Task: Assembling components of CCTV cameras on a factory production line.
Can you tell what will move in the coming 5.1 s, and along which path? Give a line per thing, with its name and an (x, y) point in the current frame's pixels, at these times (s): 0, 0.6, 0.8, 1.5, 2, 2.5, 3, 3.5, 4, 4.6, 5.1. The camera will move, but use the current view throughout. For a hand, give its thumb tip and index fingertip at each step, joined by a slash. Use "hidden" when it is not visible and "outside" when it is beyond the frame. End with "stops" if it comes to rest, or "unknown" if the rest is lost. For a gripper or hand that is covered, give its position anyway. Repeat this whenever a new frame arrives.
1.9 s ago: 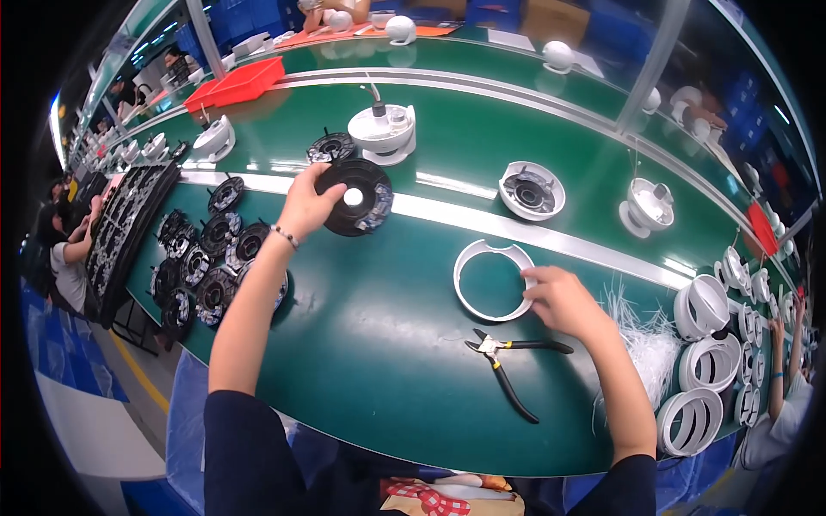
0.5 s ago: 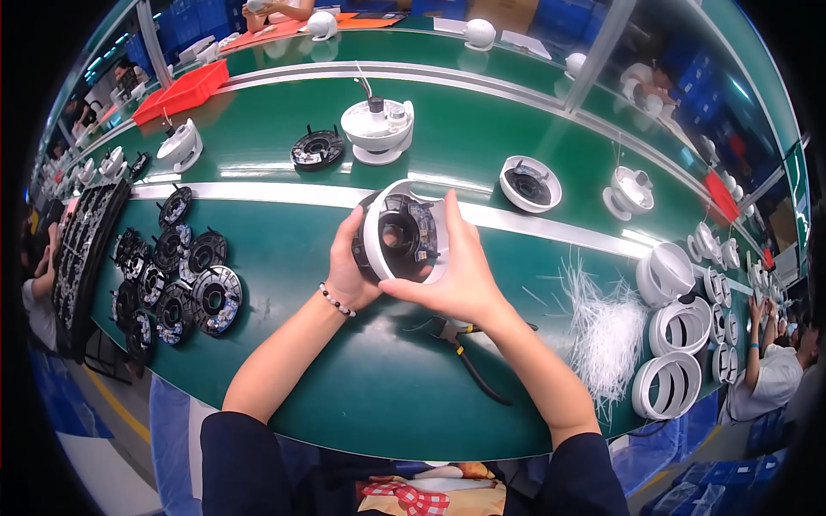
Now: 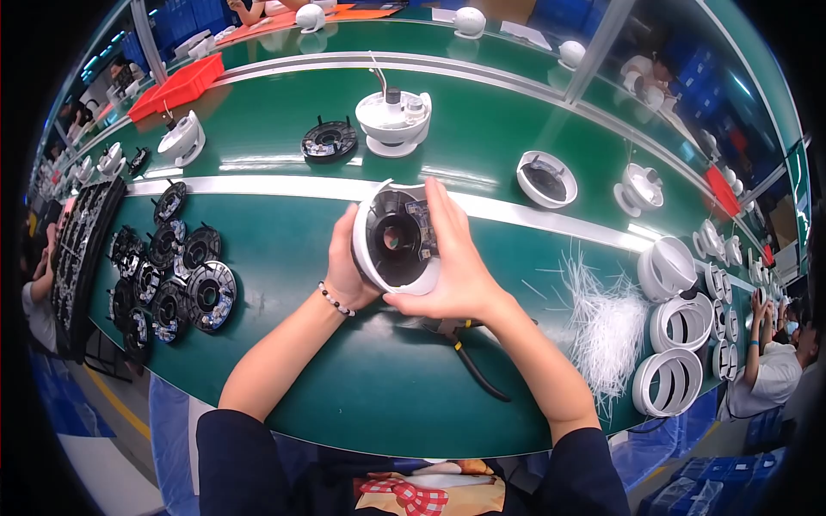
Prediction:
black circuit disc: (398, 236) (350, 239) (335, 234) (270, 140) (248, 145) stops
white housing ring: (398, 239) (351, 242) (336, 237) (271, 142) (247, 145) stops
black and yellow cutting pliers: (465, 346) (465, 346) (465, 346) (392, 332) (407, 347) (444, 296) (399, 295) (373, 289) (552, 468) (314, 371) (292, 348)
white camera base with wires: (394, 121) (394, 121) (394, 121) (394, 121) (392, 120) (361, 311) (328, 318) (311, 313) (228, 303) (344, 172) (384, 120)
left hand: (351, 203)/(409, 197) (319, 202)/(379, 196) (313, 208)/(363, 189) (246, 132)/(249, 133) (383, 149)/(382, 132) (319, 327)/(320, 319) (303, 309)/(304, 288) (286, 288)/(285, 281) (281, 245)/(287, 211) (331, 166)/(350, 163) (384, 118)/(380, 111)
right hand: (396, 297)/(436, 181) (361, 299)/(395, 181) (341, 297)/(390, 180) (411, 384)/(420, 319) (421, 400)/(396, 336) (473, 329)/(441, 269) (394, 310)/(389, 279) (376, 317)/(358, 280) (408, 437)/(568, 422) (296, 377)/(275, 331) (305, 341)/(306, 298)

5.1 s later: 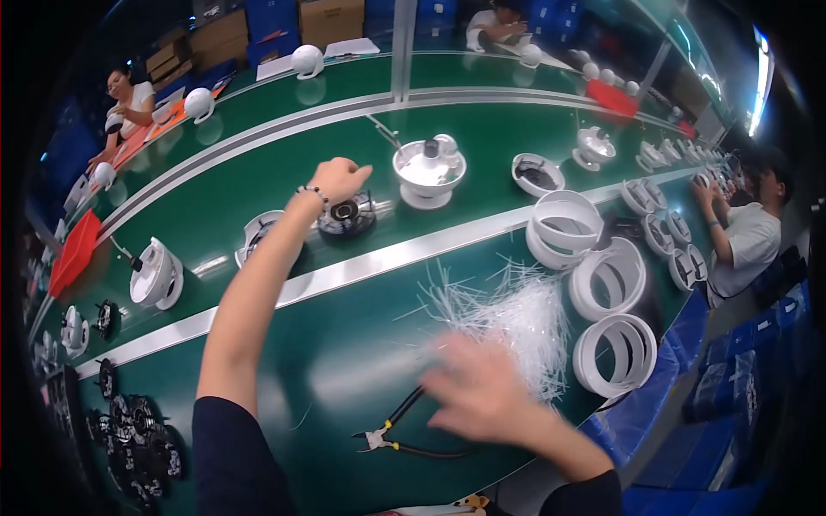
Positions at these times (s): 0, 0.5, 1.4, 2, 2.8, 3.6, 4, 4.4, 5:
black circuit disc: (346, 215) (332, 207) (197, 379) (197, 383) (176, 383) (167, 415) (152, 422) (153, 422) (145, 370)
white housing ring: (565, 223) (557, 227) (266, 375) (244, 358) (202, 384) (153, 418) (151, 424) (151, 423) (145, 371)
left hand: (367, 179)/(350, 176) (330, 194)/(330, 184) (195, 391)/(191, 377) (202, 400)/(179, 374) (207, 411)/(158, 377) (143, 391)/(179, 374) (140, 389)/(164, 381) (134, 386)/(169, 379) (139, 344)/(157, 333)
right hand: (447, 406)/(438, 366) (547, 246)/(552, 235) (300, 407)/(277, 303) (266, 389)/(286, 287) (207, 408)/(243, 325) (190, 450)/(168, 353) (192, 454)/(147, 376) (187, 455)/(154, 370) (165, 403)/(148, 332)

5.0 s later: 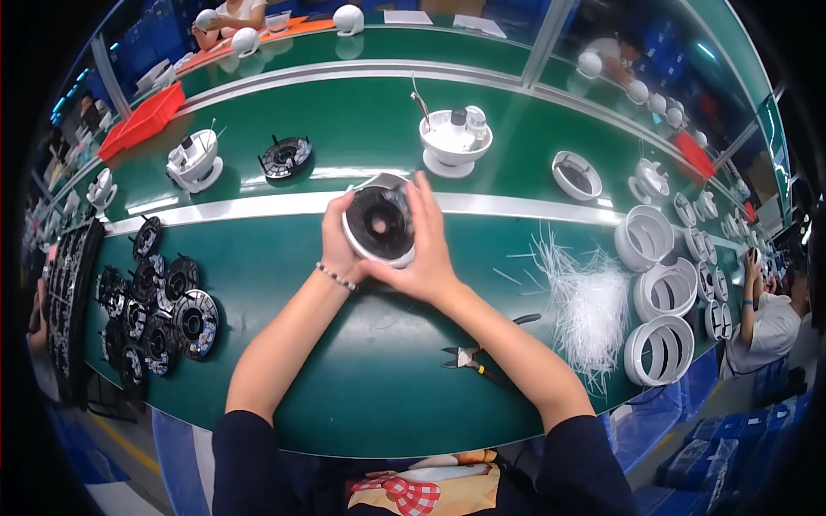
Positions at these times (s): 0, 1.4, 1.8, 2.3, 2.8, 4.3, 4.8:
black and yellow cutting pliers: (483, 360) (534, 322) (442, 276) (418, 277) (530, 316) (303, 393) (300, 395)
black circuit disc: (381, 222) (344, 153) stops
white housing ring: (381, 223) (344, 153) stops
white camera base with wires: (454, 141) (420, 253) (395, 314) (385, 315) (440, 148) stops
black circuit disc: (285, 157) (285, 157) (285, 157) (285, 157) (285, 157) (304, 176) (182, 242)
left hand: (347, 191)/(383, 189) (390, 286)/(388, 274) (361, 335)/(358, 301) (357, 296)/(360, 286) (370, 248)/(371, 161) (307, 200)/(304, 182) (211, 139)/(205, 144)
right hand: (367, 268)/(414, 183) (530, 351)/(539, 283) (482, 290)/(453, 248) (464, 285)/(436, 260) (540, 312)/(561, 249) (324, 396)/(311, 365) (320, 402)/(306, 369)

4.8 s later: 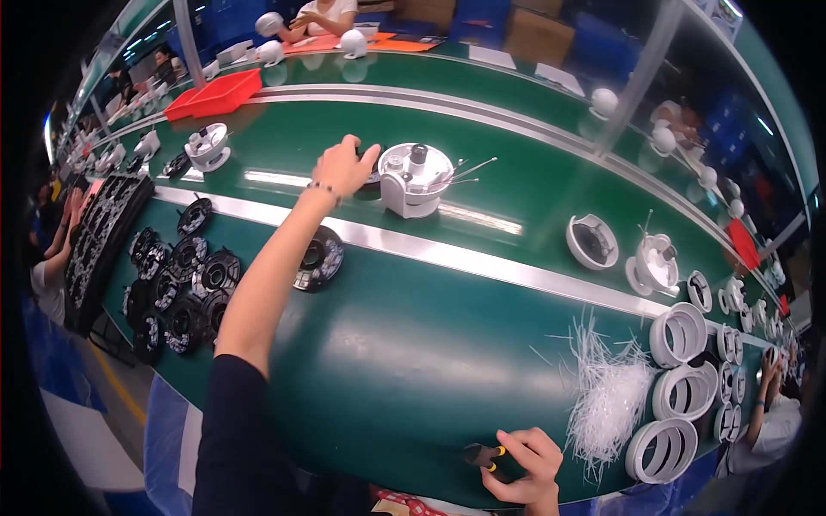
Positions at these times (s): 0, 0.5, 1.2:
black and yellow cutting pliers: (493, 459) (549, 412) (574, 390)
white camera base with wires: (414, 179) (497, 259) (526, 372)
left hand: (386, 153)/(366, 155) (464, 280)/(473, 253) (551, 330)/(544, 332)
right hand: (491, 464)/(502, 433) (544, 433)/(566, 392) (582, 417)/(599, 379)

